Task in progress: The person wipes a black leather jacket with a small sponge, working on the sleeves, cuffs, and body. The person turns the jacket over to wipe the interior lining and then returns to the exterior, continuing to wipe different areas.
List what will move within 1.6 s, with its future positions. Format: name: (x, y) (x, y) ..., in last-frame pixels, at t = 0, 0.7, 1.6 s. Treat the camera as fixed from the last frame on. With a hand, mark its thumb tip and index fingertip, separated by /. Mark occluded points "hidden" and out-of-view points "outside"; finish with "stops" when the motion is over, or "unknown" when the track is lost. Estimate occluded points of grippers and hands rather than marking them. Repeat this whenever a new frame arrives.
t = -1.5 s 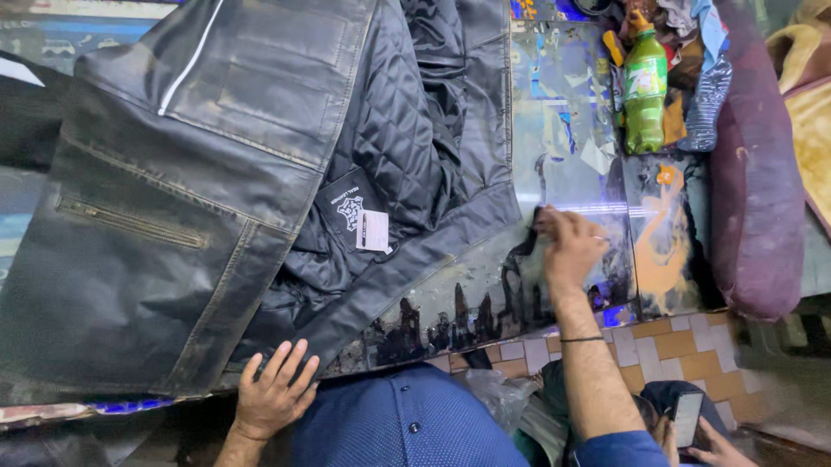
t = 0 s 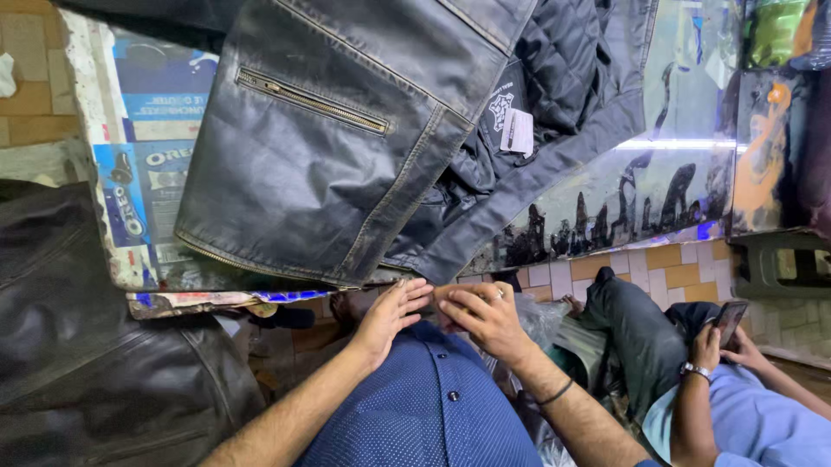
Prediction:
small brown sponge: (445, 298) (428, 297) (490, 299)
left hand: (401, 284)/(423, 282) (370, 281)/(379, 267) (394, 296)/(398, 286)
right hand: (471, 290)/(467, 283) (434, 313)/(441, 291) (493, 323)/(491, 296)

